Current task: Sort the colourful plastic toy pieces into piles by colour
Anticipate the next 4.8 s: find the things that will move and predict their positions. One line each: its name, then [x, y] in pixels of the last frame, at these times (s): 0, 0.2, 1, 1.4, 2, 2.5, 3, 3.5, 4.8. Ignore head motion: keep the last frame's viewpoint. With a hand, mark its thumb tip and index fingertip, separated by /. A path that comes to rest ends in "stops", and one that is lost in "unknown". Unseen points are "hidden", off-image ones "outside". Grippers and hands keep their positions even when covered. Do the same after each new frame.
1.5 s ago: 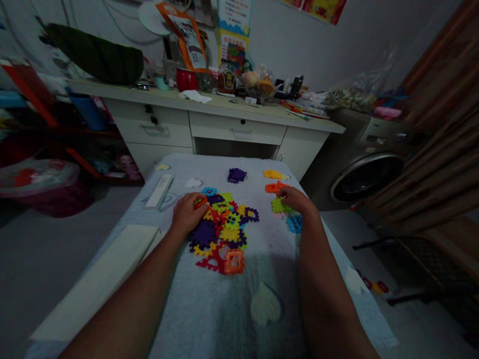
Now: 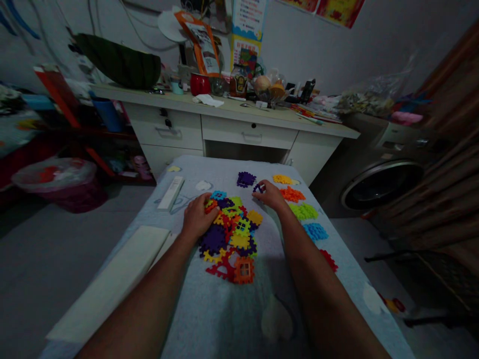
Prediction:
purple frame toy piece: [259, 187] [255, 180] [248, 180] [246, 179] [246, 179] hidden hidden hidden hidden
yellow square toy piece: [255, 217] [255, 217] [255, 217] [255, 217] [255, 217] [251, 210] [255, 204] [264, 188] hidden
right hand: [254, 195]/[258, 187] [252, 185]/[258, 178] [254, 187]/[251, 182] [254, 201]/[253, 201] [256, 210]/[253, 213] [261, 205]/[258, 205] [262, 206]/[260, 202] [264, 194]/[267, 188] [246, 198]/[241, 194]

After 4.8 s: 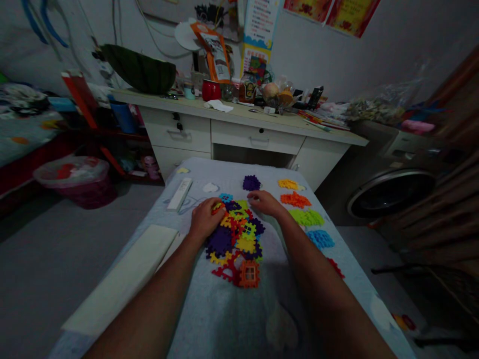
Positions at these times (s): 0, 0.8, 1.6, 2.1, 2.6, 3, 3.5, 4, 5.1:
lime green square toy piece: [242, 204] [255, 201] [261, 219] [266, 220] [287, 211] [306, 214] hidden hidden hidden
red window toy piece: hidden [252, 215] [252, 215] [252, 215] [252, 215] [252, 215] [252, 215] [252, 215] [264, 219]
right hand: [252, 202]/[248, 198] [263, 203]/[258, 200] [268, 221]/[266, 217] [275, 230]/[265, 214] [284, 215]/[288, 203] [303, 214]/[310, 209] [275, 214]/[273, 207] [257, 223]/[250, 208] [267, 215]/[265, 210]

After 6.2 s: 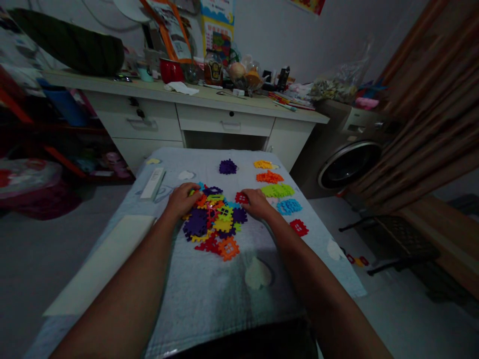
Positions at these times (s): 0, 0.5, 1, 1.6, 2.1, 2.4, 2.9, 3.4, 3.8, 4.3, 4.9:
red window toy piece: [242, 197] [274, 201] [302, 223] stops
purple square toy piece: [239, 215] [239, 215] [239, 215] [239, 215] [241, 213] [242, 209] [244, 207] [244, 206] [239, 194] [230, 170] [219, 167]
left hand: [201, 193]/[200, 189] [201, 192]/[200, 190] [201, 193]/[201, 190] [203, 194]/[201, 191] [206, 197]/[204, 191] [203, 193]/[202, 189] [219, 235]/[211, 197] [232, 252]/[227, 215] [232, 238]/[227, 209] [200, 193]/[197, 187] [203, 197]/[199, 191]
right hand: [243, 205]/[241, 194] [271, 207]/[271, 194] [300, 227]/[303, 216] [252, 229]/[249, 213] [241, 222]/[238, 209] [241, 216]/[242, 204] [242, 211]/[244, 203] [242, 210]/[245, 204] [238, 199]/[241, 194] [228, 174]/[231, 168] [221, 172]/[218, 166]

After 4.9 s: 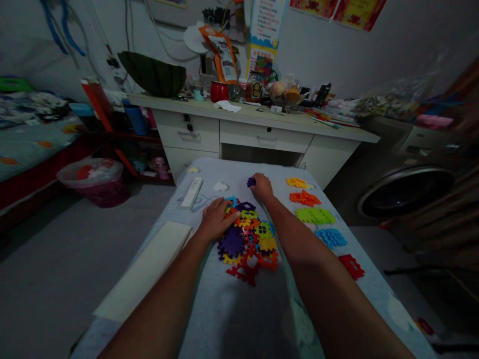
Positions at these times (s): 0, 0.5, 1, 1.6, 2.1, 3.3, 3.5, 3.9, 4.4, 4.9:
purple frame toy piece: [245, 206] [245, 206] [248, 208] [257, 205] [267, 205] [258, 176] [258, 179] hidden hidden hidden
lime green frame toy piece: [249, 215] [249, 215] [249, 215] [249, 215] [249, 215] [249, 215] [249, 215] [249, 215] [249, 213] [282, 203]
right hand: [253, 187]/[251, 181] [268, 197]/[265, 193] [257, 212]/[248, 208] [267, 207]/[262, 204] [275, 206]/[271, 203] [260, 177]/[260, 176] [264, 178]/[262, 177] [257, 207]/[254, 205] [255, 220]/[251, 209] [290, 208]/[283, 197]

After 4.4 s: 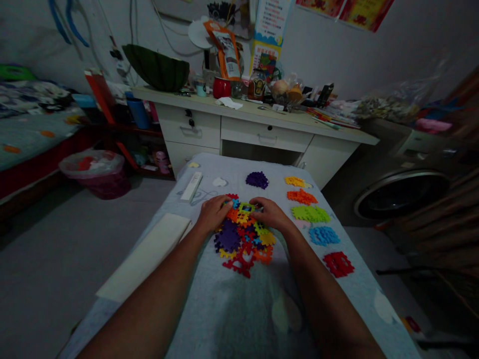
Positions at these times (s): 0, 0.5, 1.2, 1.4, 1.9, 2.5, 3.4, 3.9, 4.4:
lime green frame toy piece: [246, 208] [279, 200] [300, 208] hidden hidden hidden hidden hidden hidden
lime green window toy piece: [260, 227] [260, 227] [260, 227] [260, 227] [262, 226] [271, 217] [293, 210] hidden hidden
yellow square toy piece: [266, 238] [266, 238] [266, 238] [266, 238] [266, 238] [266, 238] [266, 238] [273, 232] [275, 232]
right hand: [252, 215]/[249, 205] [286, 205]/[280, 195] [304, 214]/[296, 203] [286, 219]/[282, 209] [262, 235]/[259, 220] [273, 225]/[272, 219] [293, 217]/[292, 209] [271, 238]/[268, 223] [273, 239]/[270, 230]

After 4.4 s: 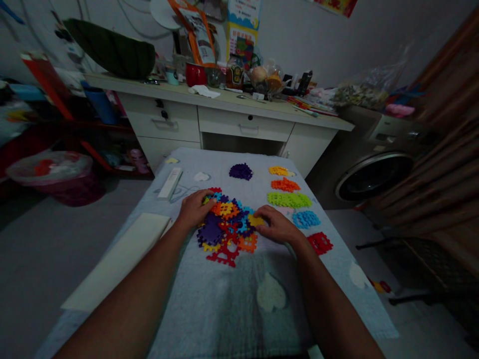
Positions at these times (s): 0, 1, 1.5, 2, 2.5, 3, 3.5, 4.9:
yellow square toy piece: [256, 220] [260, 217] [273, 179] [270, 167] [269, 167] hidden hidden hidden
purple openwork toy piece: hidden hidden hidden hidden hidden [238, 204] [239, 203] [244, 174]
right hand: [257, 228]/[253, 219] [261, 226]/[259, 214] [273, 188]/[273, 179] [272, 170]/[272, 167] [272, 169]/[270, 167] [241, 202]/[234, 195] [242, 205]/[235, 200] [248, 175]/[248, 175]

